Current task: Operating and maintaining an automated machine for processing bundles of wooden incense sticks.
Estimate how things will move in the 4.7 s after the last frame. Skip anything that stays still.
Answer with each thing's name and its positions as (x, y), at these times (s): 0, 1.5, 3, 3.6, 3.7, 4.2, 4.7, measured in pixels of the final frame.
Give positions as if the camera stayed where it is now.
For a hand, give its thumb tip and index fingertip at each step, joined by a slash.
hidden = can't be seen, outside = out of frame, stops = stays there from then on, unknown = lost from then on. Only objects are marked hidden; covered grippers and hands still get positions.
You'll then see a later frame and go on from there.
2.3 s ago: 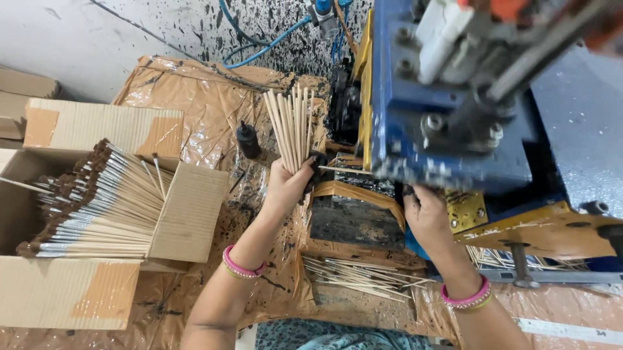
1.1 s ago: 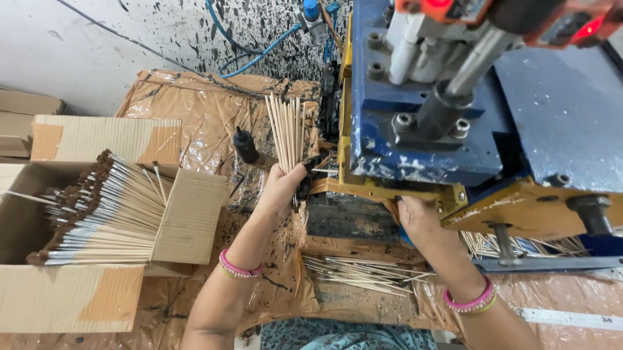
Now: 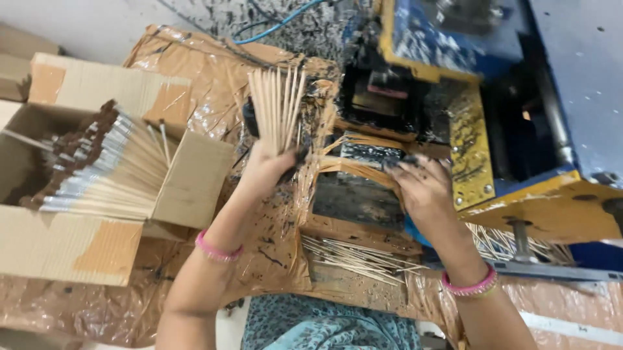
bundle of wooden sticks: (276, 117) (296, 120) (293, 140) (288, 95) (288, 97) (247, 237) (289, 92)
thin wooden stick: hidden hidden (359, 185) (341, 141) (360, 142) hidden hidden
left hand: (296, 159)/(299, 159) (306, 154)/(309, 152) (307, 169)/(311, 162) (312, 125)/(311, 132) (307, 130)/(308, 137) (270, 240)/(275, 241) (306, 133)/(308, 133)
right hand: (403, 188)/(394, 178) (404, 197)/(395, 184) (410, 202)/(407, 191) (404, 173)/(402, 170) (407, 167)/(402, 157) (428, 255)/(432, 237) (402, 171)/(390, 155)

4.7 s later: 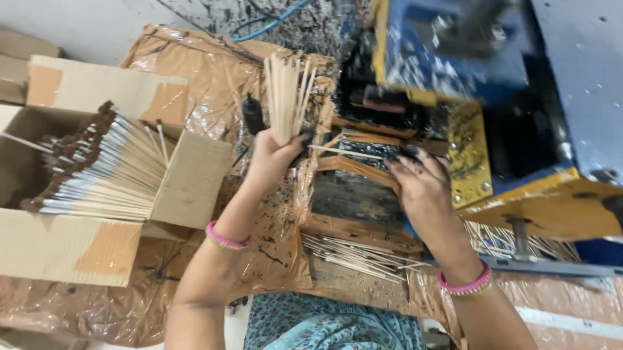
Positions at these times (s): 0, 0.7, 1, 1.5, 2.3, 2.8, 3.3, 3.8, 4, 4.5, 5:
bundle of wooden sticks: (285, 102) (252, 187) (232, 238) (283, 122) (238, 154) (332, 226) (292, 101) (279, 190) (230, 213) (283, 169) (298, 103)
thin wooden stick: (354, 154) (395, 190) hidden hidden hidden hidden hidden hidden hidden hidden hidden
thin wooden stick: hidden hidden hidden (360, 167) (416, 177) hidden hidden hidden hidden hidden hidden
thin wooden stick: hidden hidden hidden hidden hidden (371, 236) (351, 150) (388, 182) hidden hidden hidden
thin wooden stick: hidden hidden hidden hidden hidden hidden hidden hidden hidden (355, 196) (335, 152)
left hand: (303, 142)/(305, 142) (258, 210)/(263, 197) (251, 242)/(255, 236) (297, 152)/(299, 151) (265, 181)/(269, 185) (313, 243)/(313, 240) (311, 137)/(310, 146) (271, 204)/(272, 197) (246, 238)/(250, 233) (295, 193)/(299, 198) (312, 140)/(315, 144)
right hand: (402, 179)/(389, 164) (440, 217)/(437, 203) (460, 256)/(469, 241) (398, 191)/(387, 179) (449, 212)/(452, 204) (406, 242)/(405, 231) (400, 183)/(389, 162) (434, 216)/(432, 202) (471, 253)/(480, 237) (401, 203)/(399, 193) (405, 186)/(395, 162)

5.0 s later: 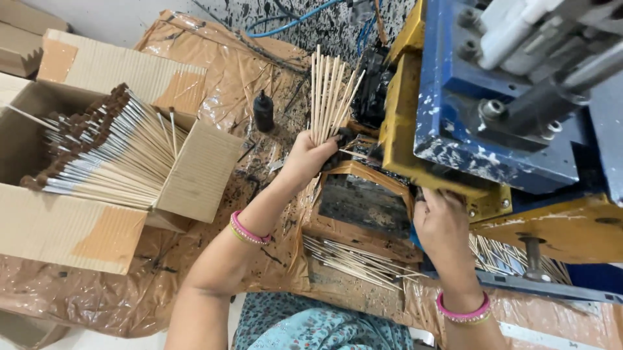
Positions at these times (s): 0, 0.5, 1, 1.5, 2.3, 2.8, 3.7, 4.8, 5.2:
bundle of wooden sticks: (329, 102) (236, 165) (318, 167) (327, 103) (344, 263) (324, 100) (325, 222) (297, 137) (288, 243)
thin wooden stick: hidden hidden (369, 211) (356, 153) hidden hidden hidden hidden hidden
thin wooden stick: hidden hidden hidden hidden (377, 248) (375, 161) hidden hidden hidden
left hand: (338, 140)/(341, 145) (268, 197)/(274, 192) (311, 200)/(319, 197) (336, 141)/(337, 147) (315, 253)/(311, 250) (334, 142)/(336, 146) (315, 234)/(321, 232) (299, 166)/(305, 166) (284, 246)/(287, 244)
right hand: (427, 198)/(419, 173) (491, 264)/(504, 259) (420, 228)/(419, 216) (423, 195)/(418, 178) (413, 257)/(415, 237) (422, 190)/(411, 172) (435, 263)/(443, 242) (436, 201)/(429, 186) (434, 271)/(443, 250)

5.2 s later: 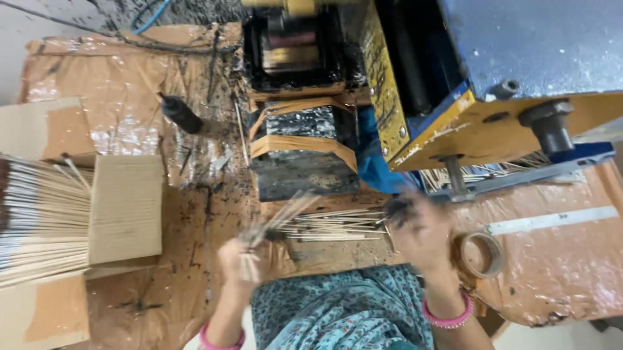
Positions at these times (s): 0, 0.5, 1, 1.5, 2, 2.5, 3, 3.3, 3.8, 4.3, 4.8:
bundle of wooden sticks: (261, 238) (206, 81) (229, 85) (234, 199) (221, 214) (280, 215) (228, 85) (236, 80) (233, 77) (219, 191) (297, 213)
thin wooden stick: hidden hidden hidden hidden hidden (332, 200) (309, 117) (321, 115) (282, 113) (365, 127) hidden
left hand: (258, 242)/(261, 239) (247, 123)/(251, 126) (260, 116)/(265, 125) (251, 219)/(258, 221) (238, 226)/(242, 224) (282, 224)/(287, 227) (256, 118)/(263, 127) (270, 112)/(274, 121) (260, 108)/(266, 118) (240, 203)/(229, 185) (288, 220)/(281, 223)
right hand: (405, 218)/(409, 194) (356, 132)/(343, 123) (374, 135)/(369, 125) (425, 194)/(431, 179) (342, 227)/(336, 212) (352, 198)/(348, 193) (364, 124)/(349, 115) (375, 143)/(365, 115) (372, 128)/(367, 110) (429, 171)/(431, 160) (371, 193)/(370, 185)

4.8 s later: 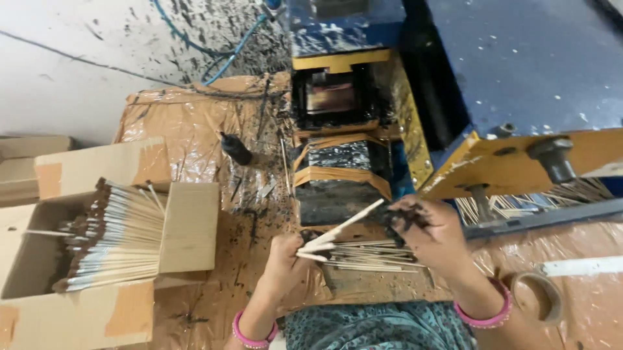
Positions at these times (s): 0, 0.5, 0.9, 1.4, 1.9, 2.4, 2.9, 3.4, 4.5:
bundle of wooden sticks: (319, 245) (254, 253) (298, 237) (261, 137) (261, 131) (254, 166) (326, 254) (261, 127) (340, 238)
thin wooden stick: hidden hidden (342, 230) (338, 157) (338, 156) (326, 159) hidden hidden hidden
thin wooden stick: hidden hidden hidden hidden hidden hidden (357, 242) (333, 155) hidden
left hand: (311, 252)/(304, 254) (268, 257)/(271, 248) (297, 256)/(301, 257) (288, 158)/(288, 166) (290, 155)/(291, 161) (275, 183)/(277, 173) (306, 261)/(301, 265) (289, 154)/(291, 161) (313, 255)/(314, 258)
right hand: (388, 226)/(386, 219) (353, 254)/(347, 239) (377, 222)/(376, 213) (389, 166)/(372, 154) (388, 170)/(375, 153) (400, 175)/(393, 159) (385, 248)/(379, 222) (385, 164)/(368, 150) (394, 229)/(389, 212)

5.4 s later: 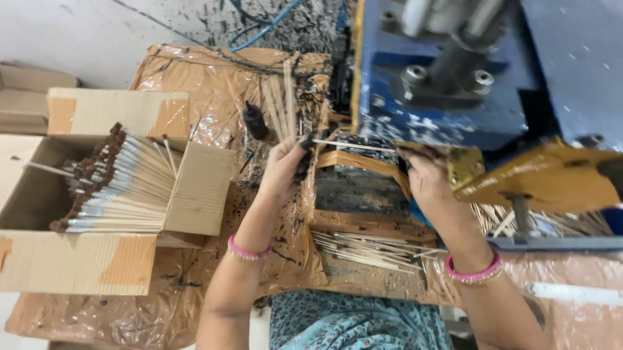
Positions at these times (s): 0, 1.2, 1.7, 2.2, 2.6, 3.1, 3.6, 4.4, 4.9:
bundle of wooden sticks: (282, 112) (288, 107) (253, 140) (326, 206) (284, 105) (268, 119) (351, 232) (291, 104) (274, 167)
thin wooden stick: hidden (352, 146) (404, 176) hidden hidden hidden hidden hidden hidden
thin wooden stick: hidden hidden hidden (372, 221) (349, 146) (346, 143) hidden hidden hidden
thin wooden stick: hidden hidden hidden hidden hidden hidden (378, 229) (331, 137) hidden
left hand: (303, 144)/(306, 151) (307, 137)/(307, 149) (269, 172)/(276, 168) (313, 225)/(316, 231) (304, 136)/(304, 148) (284, 148)/(290, 147) (320, 238)/(318, 241) (309, 131)/(306, 140) (272, 199)/(279, 198)
right hand: (415, 171)/(409, 166) (406, 174)/(396, 154) (447, 208)/(443, 195) (414, 230)/(413, 212) (404, 166)/(388, 148) (410, 174)/(405, 162) (399, 237)/(398, 215) (403, 166)/(403, 158) (477, 234)/(486, 221)

